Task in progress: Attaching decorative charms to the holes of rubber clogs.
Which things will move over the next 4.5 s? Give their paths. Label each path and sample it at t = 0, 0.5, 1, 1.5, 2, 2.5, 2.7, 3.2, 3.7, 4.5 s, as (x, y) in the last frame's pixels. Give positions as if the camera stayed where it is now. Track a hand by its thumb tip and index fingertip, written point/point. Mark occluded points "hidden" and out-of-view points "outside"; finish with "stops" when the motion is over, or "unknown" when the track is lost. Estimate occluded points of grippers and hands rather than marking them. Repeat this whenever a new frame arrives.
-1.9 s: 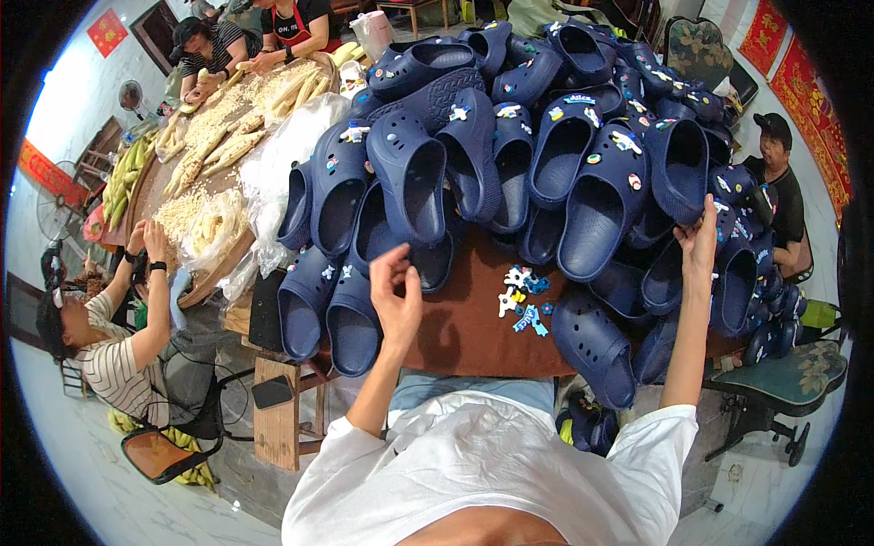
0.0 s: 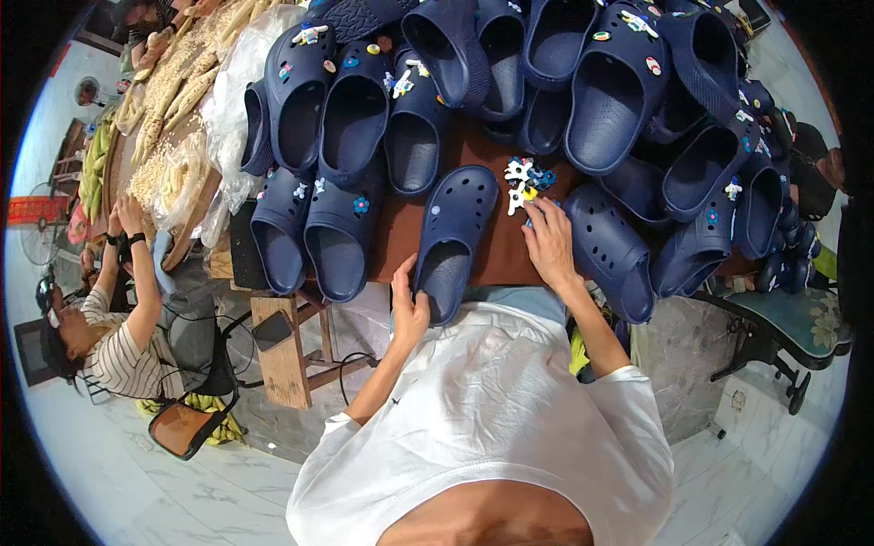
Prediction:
navy rubber clog: (452, 239) (452, 228) (455, 226) (465, 233) (467, 244) stops
white astronaut charm: (519, 199) (519, 199) (517, 199) (516, 204) (515, 215) (520, 219) (521, 220) (516, 223) (510, 220) (507, 213)
left hand: (422, 296)/(415, 257) (453, 277)/(459, 254) (461, 214)/(466, 206) (487, 244)/(488, 245) (496, 263)/(497, 263) (504, 272)/(500, 276) (503, 273)/(498, 279) (496, 273)/(495, 281) (484, 263)/(486, 260) (485, 259)/(484, 260)
right hand: (527, 229)/(529, 204) (525, 201)/(518, 183) (526, 204)/(525, 191) (512, 215)/(518, 196) (523, 220)/(519, 205) (524, 224)/(530, 202) (524, 225)/(528, 199) (517, 228)/(525, 199) (525, 229)/(527, 206) (514, 228)/(513, 208)

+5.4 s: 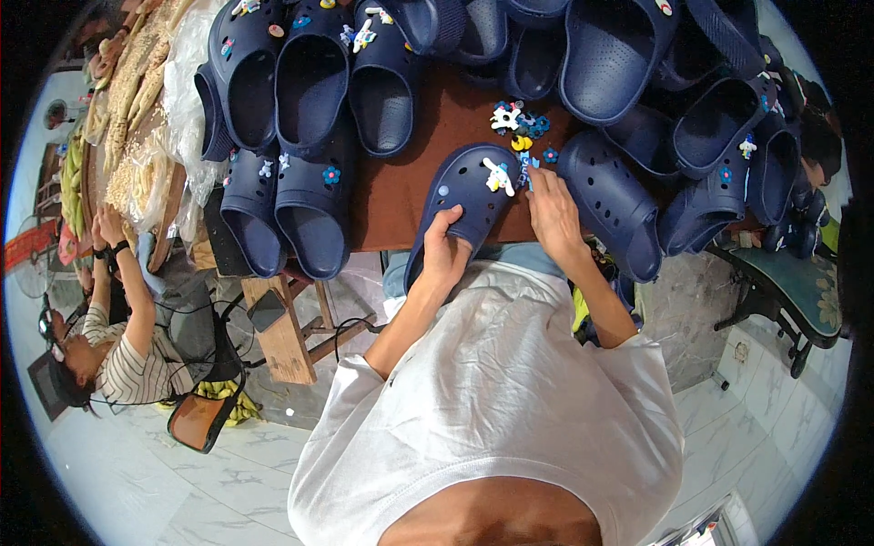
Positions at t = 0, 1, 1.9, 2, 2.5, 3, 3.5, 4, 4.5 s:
blue flower charm: (550, 156) hidden (494, 220) (489, 221) (485, 222) (483, 222) (482, 220) (485, 221) (484, 230)
left hand: (457, 208)/(465, 192) (448, 208)/(456, 198) (476, 225)/(476, 218) (476, 227)/(477, 219) (476, 229)/(477, 224) (474, 230)/(477, 222) (477, 230)/(479, 224) (441, 218)/(458, 213) (430, 221)/(443, 205)
right hand: (534, 191)/(532, 170) (546, 171)/(542, 154) (501, 219)/(499, 210) (495, 222)/(493, 213) (491, 221)/(488, 211) (488, 221)/(486, 215) (490, 230)/(489, 216) (488, 232)/(487, 213) (532, 179)/(528, 169)

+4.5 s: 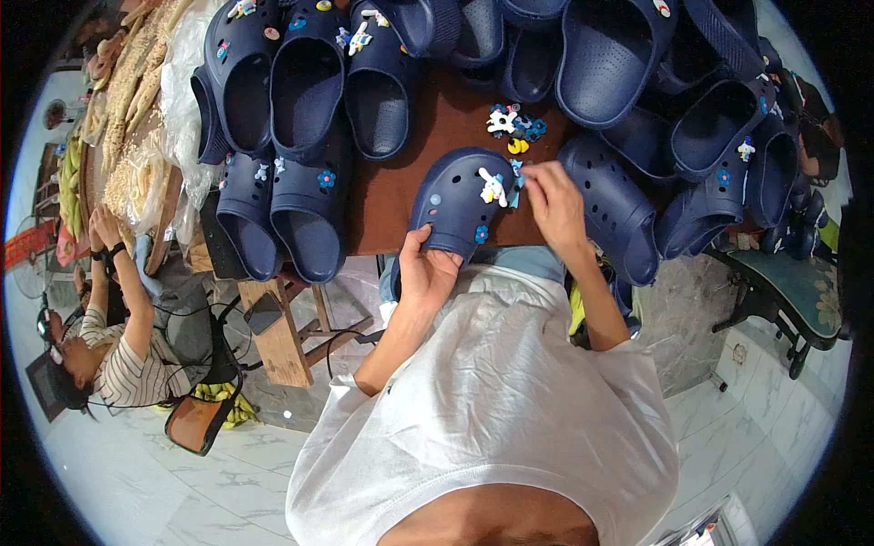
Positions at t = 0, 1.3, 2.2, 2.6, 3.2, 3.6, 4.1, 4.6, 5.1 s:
white astronaut charm: (493, 187) (514, 201) (514, 203) (522, 208) (527, 216) (527, 221) stops
blue flower charm: (481, 235) (499, 236) (501, 238) (501, 246) (502, 253) stops
round yellow charm: (513, 147) (502, 175) (497, 175) (504, 184) (505, 188) stops
left hand: (426, 226)/(440, 209) (458, 220)/(465, 205) (473, 226)/(475, 210) (474, 234)/(473, 212) (470, 231)/(477, 210) (467, 236)/(479, 213) (476, 236)/(485, 215) (482, 241)/(485, 223) (478, 244)/(487, 219)
right hand: (529, 183)/(525, 173) (513, 179)/(509, 163) (508, 182)/(507, 169) (509, 182)/(510, 165) (514, 190)/(504, 177) (519, 200)/(511, 185) stops

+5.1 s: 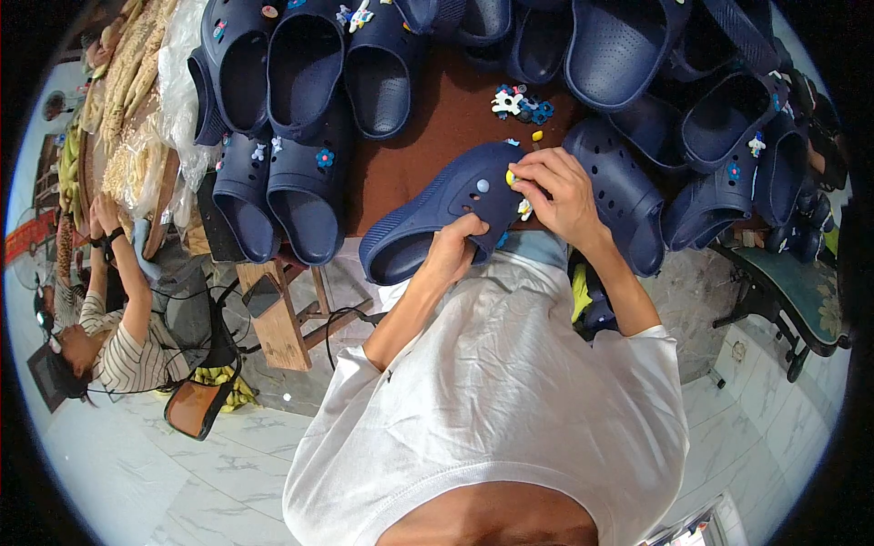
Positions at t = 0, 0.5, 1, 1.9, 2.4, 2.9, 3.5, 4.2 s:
navy rubber clog: (447, 207) (447, 208) (444, 208) (473, 212) (448, 218) (442, 209) (456, 208) (452, 211)
white astronaut charm: (526, 207) (522, 203) (525, 205) (545, 242) (510, 229) (497, 201) (518, 208) (532, 211)
blue flower charm: (503, 239) (505, 235) (500, 239) (498, 259) (472, 257) (468, 239) (486, 243) (502, 245)
round yellow charm: (509, 176) (511, 172) (505, 174) (518, 163) (529, 155) (538, 148) stops
square yellow charm: (537, 135) (537, 135) (537, 135) (537, 135) (537, 135) (537, 135) (538, 132) (513, 186)
left hand: (480, 226)/(490, 201) (486, 228)/(490, 202) (480, 225)/(488, 202) (482, 227)/(497, 213) (444, 219)/(457, 206) (428, 208)/(440, 189) (451, 209)/(462, 194) (478, 216)/(491, 197)
right hand: (519, 185)/(518, 173) (518, 180)/(523, 170) (518, 182)/(508, 167) (531, 167)/(517, 157) (560, 147)/(549, 128) (560, 139)/(555, 130) (538, 135)/(543, 128) (521, 188)/(525, 179)

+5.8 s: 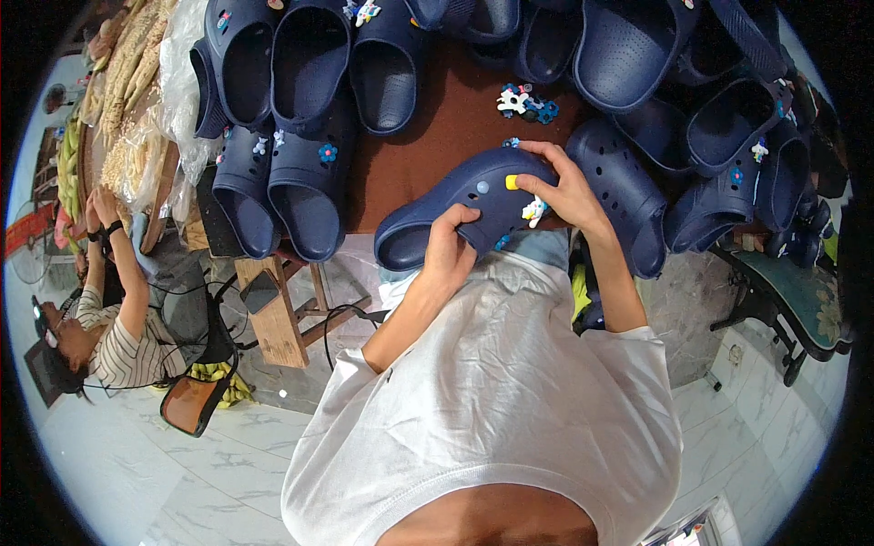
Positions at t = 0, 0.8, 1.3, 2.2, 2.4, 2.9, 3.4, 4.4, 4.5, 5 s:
navy rubber clog: (464, 205) (456, 211) (458, 208) (471, 203) (470, 206) (471, 202) (470, 200) (471, 201) (472, 200) (470, 224)
white astronaut charm: (535, 210) (518, 220) (521, 221) (542, 220) (540, 220) hidden hidden (541, 221) (543, 221) (536, 248)
blue flower charm: (503, 242) (480, 250) (482, 250) (502, 245) (500, 244) (509, 244) (509, 247) (506, 241) (508, 241) (494, 268)
square yellow charm: (512, 182) (495, 193) (501, 193) (527, 190) (525, 190) hidden hidden (530, 186) (531, 183) (526, 220)
teal planet charm: hidden hidden hidden hidden (546, 116) (496, 195) (490, 192) (486, 184) (492, 185) (484, 217)
light blue banner charm: (537, 166) (537, 166) (535, 147) stops
left hand: (474, 210)/(486, 196) (436, 220)/(448, 209) (441, 214)/(452, 204) (464, 206)/(474, 203) (462, 205)/(475, 201) (474, 207)/(486, 198) (488, 200)/(490, 196) (492, 189)/(495, 186) (485, 189)/(492, 189) (464, 224)/(473, 222)
right hand: (515, 185)/(521, 150) (567, 149)/(566, 135) (536, 166)/(532, 143) (535, 119)/(539, 107) (549, 126)/(552, 116) (504, 197)/(503, 190) (502, 197)/(503, 192) (543, 192)/(535, 180) (547, 189)/(540, 177) (550, 153)/(546, 144)

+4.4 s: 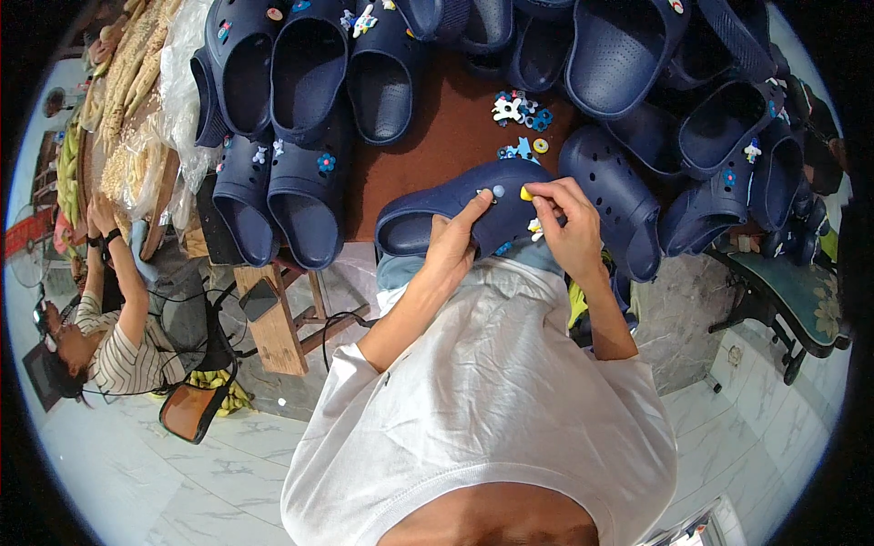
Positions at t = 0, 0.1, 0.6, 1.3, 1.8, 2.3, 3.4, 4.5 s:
navy rubber clog: (467, 209) (469, 208) (467, 232) (468, 221) (472, 217) stops
white astronaut charm: (537, 228) (538, 228) (532, 255) (538, 242) hidden hidden hidden (554, 233)
blue flower charm: (503, 248) (504, 248) (491, 275) (497, 262) (507, 259) hidden hidden (514, 257)
square yellow charm: (526, 194) (526, 191) (522, 227) (527, 212) hidden hidden hidden hidden
teal planet charm: (482, 192) (488, 193) (481, 225) (487, 210) (495, 202) hidden (504, 209) (501, 205)
left hand: (488, 197)/(491, 194) (481, 197)/(489, 197) (461, 232)/(470, 229) (464, 220)/(471, 223) (471, 214)/(478, 216) (480, 211)/(484, 225) (489, 214)/(475, 234) (486, 207)/(492, 211)
right hand: (539, 199)/(530, 187) (542, 196)/(535, 185) (545, 160)/(542, 152) (516, 151)/(520, 141) (502, 222)/(499, 211) (501, 227)/(502, 213) (506, 233)/(508, 225) (531, 218)/(531, 205)

